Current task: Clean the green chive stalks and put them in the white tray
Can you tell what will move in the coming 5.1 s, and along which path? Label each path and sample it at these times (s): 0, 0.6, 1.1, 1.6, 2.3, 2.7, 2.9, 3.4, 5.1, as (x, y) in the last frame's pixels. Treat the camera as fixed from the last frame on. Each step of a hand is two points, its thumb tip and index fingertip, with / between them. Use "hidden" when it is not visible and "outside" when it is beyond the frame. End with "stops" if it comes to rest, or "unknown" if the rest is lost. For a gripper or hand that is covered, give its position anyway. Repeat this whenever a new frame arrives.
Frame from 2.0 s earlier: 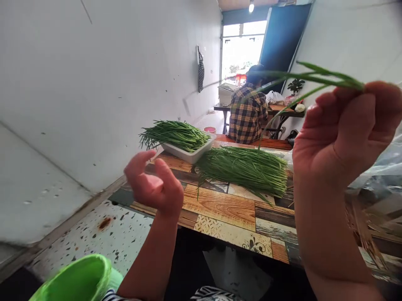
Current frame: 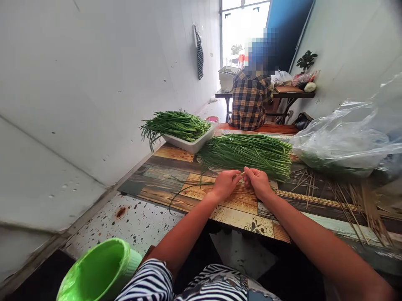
small bunch of green chive stalks: (217, 181) (237, 173) (237, 173) (231, 167) (236, 172) (241, 183) stops
green chive stalk: hidden (270, 172) (284, 168) (308, 162) (255, 175) (254, 188) (251, 185) (248, 180) hidden
left hand: (240, 175)/(241, 176) (259, 173)/(266, 164) (258, 173)/(262, 168) (251, 173)/(255, 164) (260, 179)/(262, 178) (266, 195)/(266, 193) (265, 190)/(264, 191) (264, 186)/(262, 187) (255, 188)/(253, 188)
right hand: (243, 166)/(243, 176) (280, 171)/(278, 171) unknown

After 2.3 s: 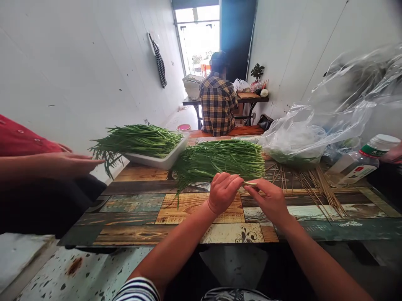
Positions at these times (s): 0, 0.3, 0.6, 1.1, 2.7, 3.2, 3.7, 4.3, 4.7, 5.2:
small bunch of green chive stalks: (217, 181) (224, 191) (225, 191) (224, 187) (224, 189) (220, 192) (215, 195) (212, 181) (213, 181) (210, 179)
green chive stalk: (236, 181) (237, 193) (234, 191) (230, 187) hidden hidden hidden hidden hidden hidden
green chive stalk: hidden hidden hidden hidden hidden (272, 107) (229, 160) (223, 180) (224, 180) hidden
left hand: (241, 184)/(243, 182) (249, 198)/(249, 196) (247, 194)/(247, 194) (246, 189)/(244, 191) (238, 193)/(236, 193) unknown
right hand: (247, 188)/(245, 185) (251, 198)/(252, 202) (269, 191)/(266, 192) (268, 182)/(267, 187) unknown

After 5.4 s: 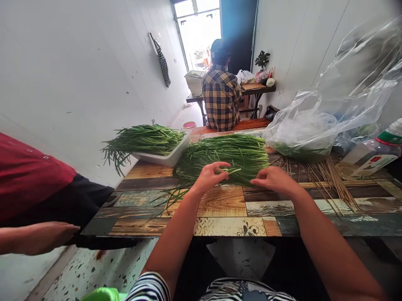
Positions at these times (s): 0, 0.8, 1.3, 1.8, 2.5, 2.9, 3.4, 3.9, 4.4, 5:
small bunch of green chive stalks: (212, 174) (219, 176) (182, 163) (221, 178) (226, 179) (220, 175) (227, 178) (197, 162) (182, 161) (206, 176)
left hand: (230, 174)/(231, 166) (238, 175)/(235, 177) (175, 149)/(179, 150) (239, 175)/(242, 170) (246, 177)/(248, 176) (237, 167)/(238, 172) (246, 178)/(251, 172) (204, 148)/(209, 151) (178, 148)/(183, 152) (221, 163)/(217, 162)
right hand: (252, 179)/(259, 183) (248, 168)/(249, 173) (256, 175)/(261, 179) (261, 165)/(261, 170) (247, 173)/(247, 176) (255, 183)/(264, 187) (247, 172)/(249, 177) (245, 176)/(245, 173) (245, 176)/(245, 175) (251, 170)/(260, 181)

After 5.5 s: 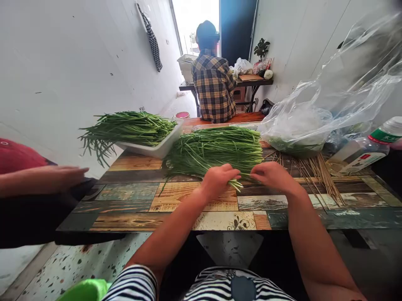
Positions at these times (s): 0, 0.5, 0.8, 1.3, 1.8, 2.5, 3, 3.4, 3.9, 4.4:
small bunch of green chive stalks: (219, 177) (215, 169) (210, 163) (223, 175) (222, 174) (220, 171) (223, 171) (223, 175) (224, 174) (222, 171)
left hand: (238, 177)/(239, 171) (230, 162)/(230, 165) (222, 153)/(225, 159) (242, 174)/(244, 171) (239, 173)/(240, 175) (238, 168)/(234, 177) (241, 172)/(241, 170) (243, 175)/(240, 178) (242, 176)/(239, 177) (241, 172)/(242, 171)
right hand: (251, 175)/(251, 178) (248, 177)/(256, 181) (256, 174)/(257, 178) (247, 169)/(251, 175) (251, 176)/(264, 185) (253, 174)/(257, 179) (252, 173)/(252, 177) (245, 177)/(243, 178) (247, 170)/(254, 182) (247, 170)/(250, 181)

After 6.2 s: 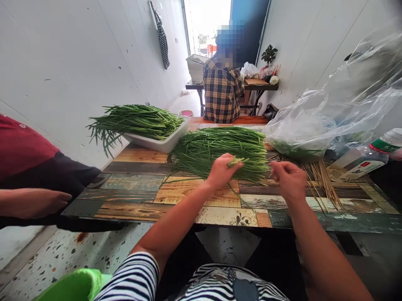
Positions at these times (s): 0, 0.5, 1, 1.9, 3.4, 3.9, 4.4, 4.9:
small bunch of green chive stalks: (225, 166) (193, 148) (186, 141) hidden (224, 169) (229, 179) (233, 186) (228, 179)
left hand: (244, 163)/(240, 169) (192, 122)/(198, 130) (187, 112)/(190, 119) unknown
right hand: (269, 163)/(265, 172) (238, 187)/(239, 192) (236, 175)/(233, 178) (218, 160)/(218, 163) (271, 181)/(270, 184) (268, 190)/(266, 193) (256, 189)/(255, 189) (271, 180)/(274, 194)

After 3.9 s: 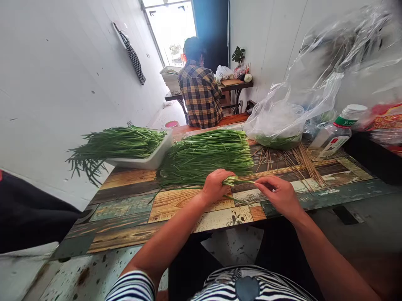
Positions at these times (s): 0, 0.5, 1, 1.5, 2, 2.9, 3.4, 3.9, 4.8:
small bunch of green chive stalks: (220, 181) (224, 186) (219, 180) (218, 180) (221, 181) (210, 169) (215, 177) (217, 177) (222, 181)
left hand: (230, 181)/(236, 176) (239, 188)/(243, 185) (232, 181)/(235, 178) (233, 180)/(234, 180) (236, 181)/(236, 184) (223, 165)/(224, 168) (233, 174)/(234, 173) (234, 175)/(235, 175) (233, 183)/(238, 181)
right hand: (256, 183)/(256, 186) (246, 185)/(245, 184) (256, 173)/(263, 186) (253, 170)/(255, 182) (243, 179)/(243, 181) (245, 176)/(242, 175) (251, 174)/(252, 177) (251, 179)/(252, 183) (255, 172)/(256, 176)

